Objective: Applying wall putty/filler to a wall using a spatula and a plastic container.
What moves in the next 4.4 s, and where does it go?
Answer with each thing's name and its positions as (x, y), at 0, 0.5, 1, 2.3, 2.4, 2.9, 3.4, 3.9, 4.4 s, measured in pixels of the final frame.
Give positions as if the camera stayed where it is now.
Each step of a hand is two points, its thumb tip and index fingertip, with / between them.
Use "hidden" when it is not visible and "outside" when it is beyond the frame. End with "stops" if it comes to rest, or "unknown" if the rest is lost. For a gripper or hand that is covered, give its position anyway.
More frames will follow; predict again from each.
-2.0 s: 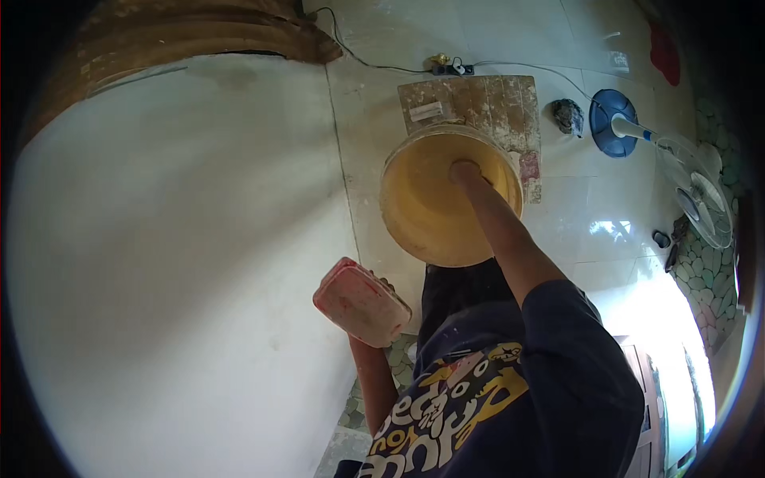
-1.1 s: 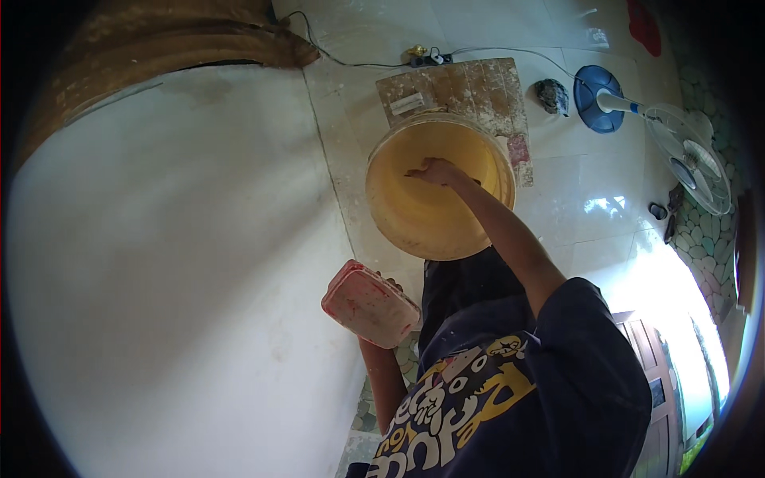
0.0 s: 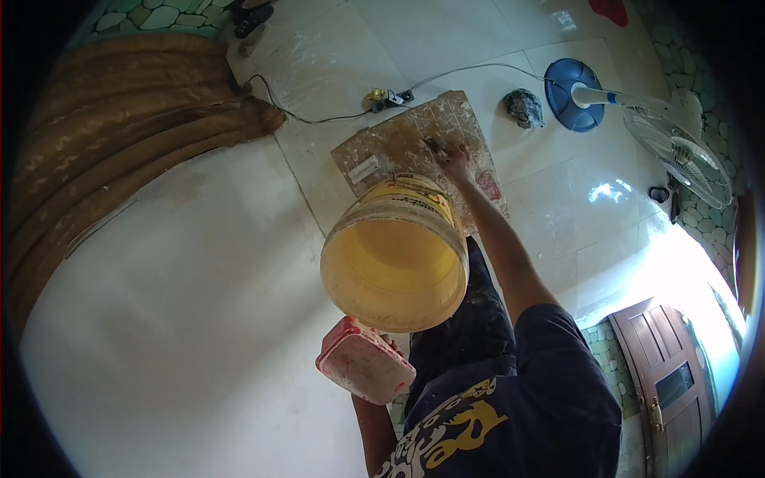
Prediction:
red plastic putty container: (365, 361) (376, 357) (389, 402) (477, 236) (471, 221) (471, 221) (471, 221) hidden hidden
black-handled metal putty knife: (440, 153) (444, 156) (444, 156) (444, 156) (444, 156) (444, 156) (444, 156) (448, 146) (429, 298)
flat red plastic scraper: (488, 186) (488, 186) (480, 207) (492, 219) (487, 209) (486, 273) (396, 242) (384, 234) (360, 292)
left hand: (342, 349)/(369, 329) (352, 348)/(378, 329) (372, 375)/(391, 355) (454, 208)/(456, 204) (452, 202)/(451, 199) (477, 319)/(489, 308) (391, 222)/(391, 215) (393, 209)/(399, 202) (374, 247)/(389, 217)
right hand: (436, 160)/(443, 142) (471, 189)/(494, 178) (475, 184)/(480, 177) (509, 196)/(501, 188) (503, 187)/(495, 183) (515, 255)/(512, 229) (444, 157)/(448, 149) (449, 161)/(454, 148) (435, 297)/(419, 272)

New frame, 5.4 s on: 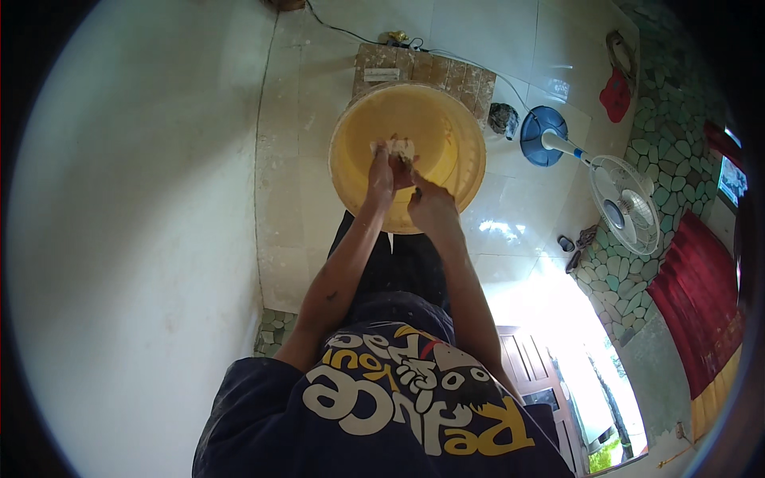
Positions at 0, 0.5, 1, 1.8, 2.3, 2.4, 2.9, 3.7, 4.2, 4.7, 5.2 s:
black-handled metal putty knife: (411, 176) (407, 177) (414, 174) (423, 165) (412, 185) (410, 183) (415, 176) (420, 188) (418, 166) (442, 179) (432, 190)
flat red plastic scraper: (399, 163) (399, 163) (404, 165) (405, 168) (407, 167) (408, 167) (414, 166) (417, 167) (418, 163) (418, 161) (419, 175)
left hand: (380, 142)/(402, 140) (385, 143)/(405, 142) (385, 143)/(407, 135) (391, 144)/(413, 145) (379, 139)/(415, 140) (379, 138)/(416, 135) (374, 136)/(416, 126) (396, 137)/(430, 148) (394, 133)/(425, 137) (412, 154)/(413, 140) (421, 179)/(429, 151)
right hand: (413, 191)/(413, 168) (407, 194)/(407, 170) (414, 188)/(415, 168) (421, 184)/(423, 162) (413, 205)/(413, 181) (412, 203)/(411, 177) (413, 200)/(414, 172) (418, 201)/(419, 173) (413, 189)/(418, 161) (438, 192)/(443, 166) (431, 208)/(435, 187)

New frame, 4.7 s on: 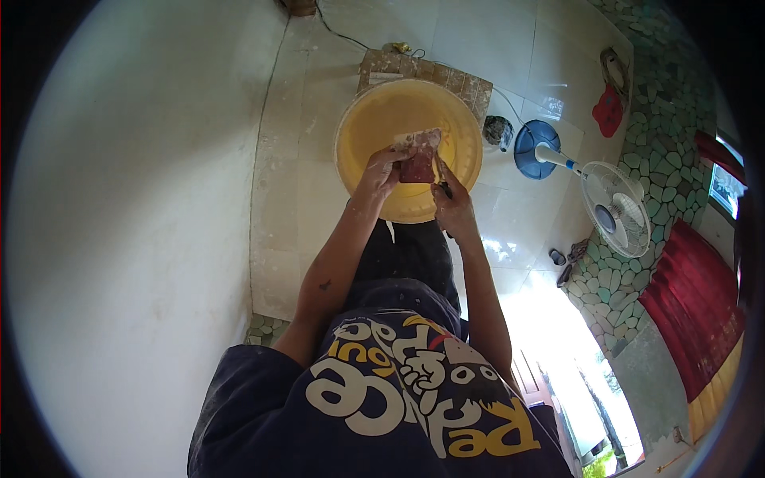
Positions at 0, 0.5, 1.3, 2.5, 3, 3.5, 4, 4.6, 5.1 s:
black-handled metal putty knife: (440, 173) (429, 184) (403, 177) (466, 159) (468, 154) (450, 152) (457, 150) (441, 130) (454, 145)
flat red plastic scraper: (417, 157) (418, 169) (430, 162) (435, 156) (430, 151) (417, 136) (399, 131) (412, 144) (427, 156)
left hand: (412, 150)/(413, 137) (420, 172)/(428, 147) (424, 178)/(432, 168) (437, 154)/(438, 152) (436, 141)/(429, 145) (423, 128)/(421, 140) (405, 132)/(397, 134) (408, 134)/(416, 143) (385, 125)/(381, 139)
right hand: (436, 185)/(441, 162) (429, 199)/(433, 180) (423, 186)/(425, 167) (446, 179)/(456, 156) (448, 173)/(448, 151) (438, 177)/(437, 152) (452, 185)/(452, 158) (424, 158)/(438, 143) (432, 171)/(440, 170)

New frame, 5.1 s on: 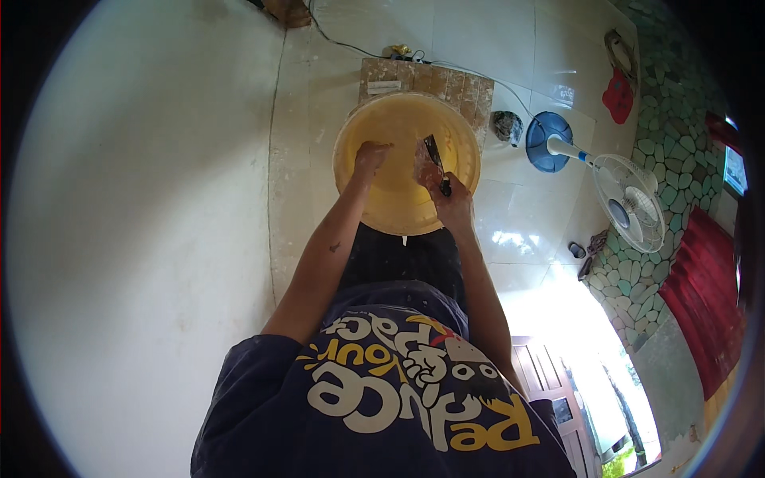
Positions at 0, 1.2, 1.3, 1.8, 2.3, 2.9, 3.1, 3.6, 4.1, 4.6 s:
red plastic putty container: hidden (458, 169) (458, 169) (458, 169) (458, 169) (458, 169) (461, 167) (468, 178) (519, 220) (422, 339)
black-handled metal putty knife: (438, 165) (495, 123) (485, 123) (486, 106) (487, 95) (487, 95) (487, 95) (487, 95) (487, 95) hidden
flat red plastic scraper: (426, 167) (467, 120) (458, 120) (455, 112) (456, 109) (454, 100) (459, 94) (499, 120) (544, 177) (420, 287)
left hand: (386, 135)/(384, 149) (385, 143)/(386, 147) (389, 139)/(392, 146) (413, 152)/(417, 160) (479, 204)/(483, 197) (444, 189)/(440, 194) (440, 186)/(435, 190) (441, 194)/(434, 193) (498, 247)/(491, 230) (386, 343)/(399, 316)
right hand: (431, 182)/(440, 180) (476, 128)/(476, 131) (467, 129)/(467, 132) (462, 120)/(476, 108) (453, 113)/(466, 102) (451, 120)/(452, 108) (453, 110)/(455, 105) (512, 120)/(503, 116) (548, 190)/(534, 179) (441, 280)/(414, 288)

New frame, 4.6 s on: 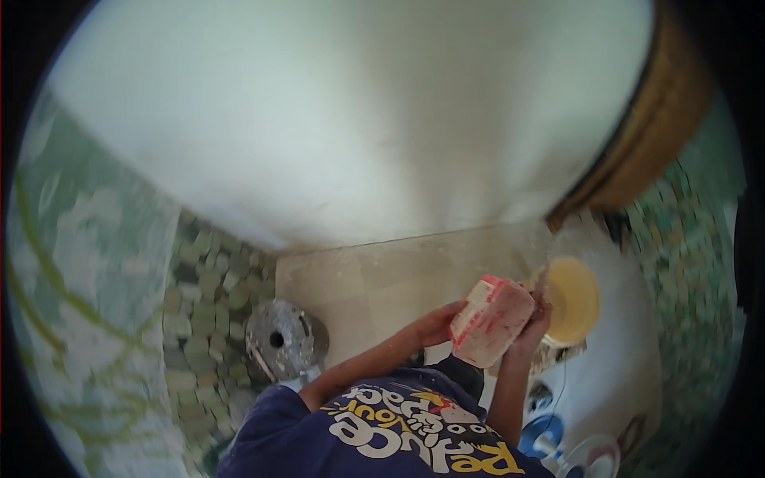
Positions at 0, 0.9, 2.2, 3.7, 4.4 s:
red plastic putty container: (491, 320) (466, 325) (288, 341) (264, 337) (271, 325)
flat red plastic scraper: (540, 287) (491, 240) (281, 298) (293, 320) (293, 310)
left hand: (463, 300)/(485, 306) (441, 347)/(443, 323) (281, 361)/(286, 342) (258, 356)/(265, 336) (267, 347)/(271, 324)
right hand: (548, 301)/(539, 283) (503, 234)/(500, 231) (288, 291)/(268, 291) (286, 315)/(276, 318) (289, 306)/(281, 306)

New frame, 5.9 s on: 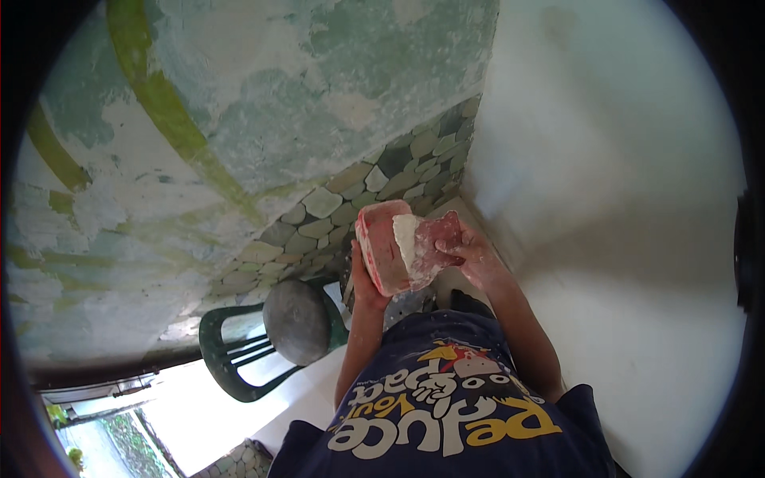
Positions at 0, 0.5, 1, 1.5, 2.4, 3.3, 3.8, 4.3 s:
red plastic putty container: (386, 247) (364, 253) (348, 261) (347, 256) (365, 212) (364, 201) (360, 201) (357, 201)
flat red plastic scraper: (426, 246) (403, 242) (380, 252) (464, 94) (434, 59) (423, 96) (403, 89) (449, 60)
left hand: (353, 242)/(382, 225) (333, 254)/(360, 233) (322, 267)/(345, 244) (321, 259)/(345, 241) (339, 208)/(363, 199) (339, 196)/(362, 188) unknown
right hand: (440, 244)/(435, 226) (410, 245)/(409, 228) (390, 253)/(386, 235) (459, 104)/(461, 90) (437, 85)/(437, 58) (428, 112)/(429, 88) (419, 101)/(414, 83) (450, 75)/(451, 59)

